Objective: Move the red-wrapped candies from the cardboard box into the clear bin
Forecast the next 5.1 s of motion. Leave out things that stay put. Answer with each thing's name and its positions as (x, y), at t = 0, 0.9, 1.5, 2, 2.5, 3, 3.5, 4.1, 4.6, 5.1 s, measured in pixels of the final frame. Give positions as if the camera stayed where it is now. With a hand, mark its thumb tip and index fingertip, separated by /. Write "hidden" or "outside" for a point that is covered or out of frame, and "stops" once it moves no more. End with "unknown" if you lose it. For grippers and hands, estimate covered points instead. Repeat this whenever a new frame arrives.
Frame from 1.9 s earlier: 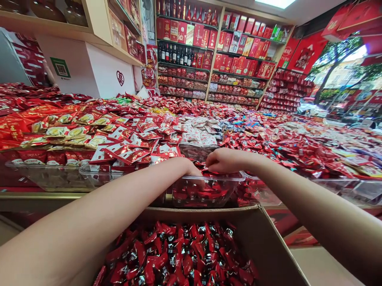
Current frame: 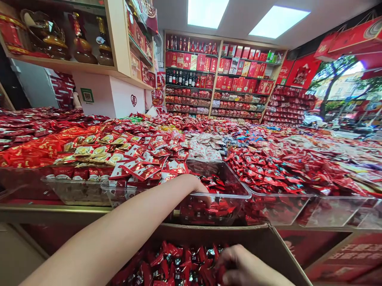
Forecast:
red-wrapped candy: hidden (218, 231) (206, 254) (206, 259) (206, 266) hidden hidden hidden hidden hidden
right hand: (229, 283)/(221, 279) (222, 238)/(221, 231) (208, 271)/(207, 261) unknown

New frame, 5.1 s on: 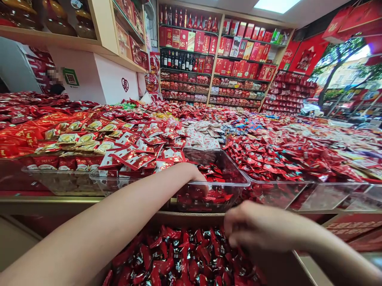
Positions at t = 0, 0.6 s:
right hand: (236, 242)/(231, 246) (224, 183)/(217, 183)

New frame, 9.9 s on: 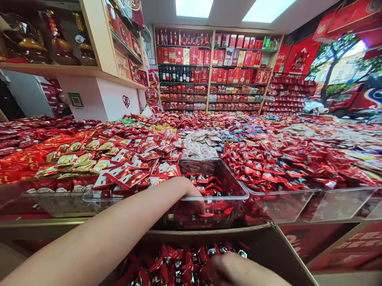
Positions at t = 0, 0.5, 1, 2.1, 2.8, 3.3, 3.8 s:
red-wrapped candy: hidden (218, 240) (214, 166) hidden hidden hidden hidden
left hand: (207, 217)/(201, 214) (212, 207)/(209, 209) unknown
right hand: (223, 283)/outside (223, 221)/(219, 219) (215, 167)/(210, 164) (223, 196)/(218, 192) (212, 283)/(209, 284) unknown

